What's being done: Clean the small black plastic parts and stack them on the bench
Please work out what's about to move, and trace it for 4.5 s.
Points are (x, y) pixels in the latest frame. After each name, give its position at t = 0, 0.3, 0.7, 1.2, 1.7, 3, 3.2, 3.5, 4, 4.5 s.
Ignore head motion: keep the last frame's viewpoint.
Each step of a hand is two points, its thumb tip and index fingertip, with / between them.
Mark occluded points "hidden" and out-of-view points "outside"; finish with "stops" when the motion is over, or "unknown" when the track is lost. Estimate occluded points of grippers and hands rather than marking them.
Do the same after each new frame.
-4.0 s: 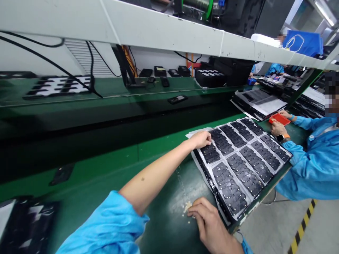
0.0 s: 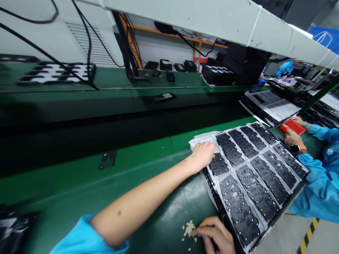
small black plastic part: (215, 155) (216, 156) (215, 155) (217, 153) (216, 160) outside outside outside outside outside
left hand: (213, 155)/(211, 154) (215, 156)/(212, 152) (214, 160)/(212, 154) (220, 155)/(217, 149) (223, 166)/(218, 169) outside outside outside outside outside
right hand: (206, 234)/(194, 235) (207, 235)/(196, 238) (209, 235)/(193, 235) (205, 239)/(191, 241) (213, 239)/(212, 221) outside outside outside outside outside

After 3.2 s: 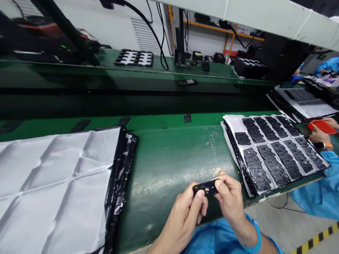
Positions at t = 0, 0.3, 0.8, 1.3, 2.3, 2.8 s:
small black plastic part: (207, 188) (203, 191) (197, 193) (197, 195) (203, 196) (207, 198)
left hand: (203, 191)/(204, 209) (197, 191)/(200, 208) (188, 189)/(199, 194) (188, 190)/(198, 196) (198, 193)/(197, 214) (200, 190)/(200, 210)
right hand: (215, 180)/(212, 192) (212, 181)/(210, 194) (205, 186)/(200, 196) (205, 189)/(198, 195) (210, 185)/(210, 198) (214, 190)/(209, 203)

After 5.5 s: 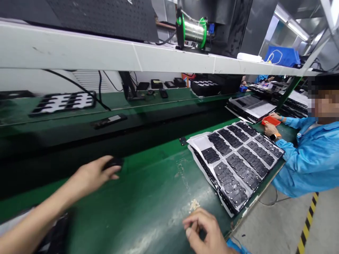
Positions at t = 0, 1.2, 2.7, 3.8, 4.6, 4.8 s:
small black plastic part: (113, 164) (168, 246) (180, 172) (204, 148) stops
small black plastic part: outside outside outside outside (22, 199) (66, 168)
left hand: (138, 170)/(131, 174) (170, 241)/outside (178, 167)/(176, 174) (182, 135)/(182, 133) (54, 182)/(45, 184) (106, 167)/(93, 175)
right hand: (189, 230)/(183, 225) (181, 225)/(178, 230) (192, 204)/(186, 207) (191, 222)/(188, 233) unknown

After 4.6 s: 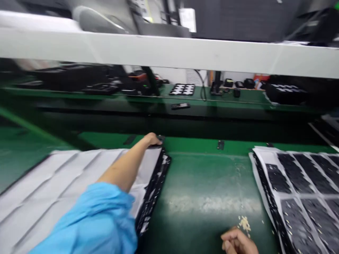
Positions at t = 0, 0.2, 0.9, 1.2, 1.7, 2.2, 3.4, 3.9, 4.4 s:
small black plastic part: (159, 140) (180, 134) (236, 233) (239, 233) (237, 228) (241, 227) (241, 226) (249, 214) (249, 218)
left hand: (169, 137)/(165, 136) (193, 142)/(186, 144) (233, 238)/outside (233, 239)/outside (233, 232)/(231, 250) (235, 232)/(237, 248) (228, 217)/(227, 235) (238, 222)/(239, 218) (247, 216)/(249, 219)

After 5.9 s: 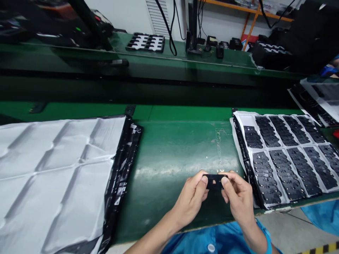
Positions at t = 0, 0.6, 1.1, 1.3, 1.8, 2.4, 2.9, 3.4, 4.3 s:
small black plastic part: (215, 181) (211, 183) (212, 186) (215, 187) (212, 186) (213, 184) (215, 186) (221, 170) hidden
left hand: (208, 175)/(207, 189) (206, 174)/(202, 190) (208, 180)/(201, 197) (208, 186)/(204, 201) (210, 181)/(200, 195) (213, 175)/(203, 191) (210, 179)/(202, 193) (221, 159)/(214, 167) unknown
right hand: (223, 178)/(217, 181) (219, 184)/(213, 182) (220, 179)/(215, 185) (221, 178)/(221, 189) (220, 179)/(217, 185) (220, 182)/(215, 184) (219, 189)/(215, 186) (220, 180)/(215, 176) (216, 186)/(209, 187)

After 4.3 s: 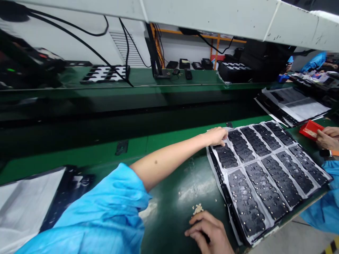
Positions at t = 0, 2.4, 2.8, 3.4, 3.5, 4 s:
small black plastic part: hidden hidden (177, 213) (171, 233) (173, 233) (171, 227)

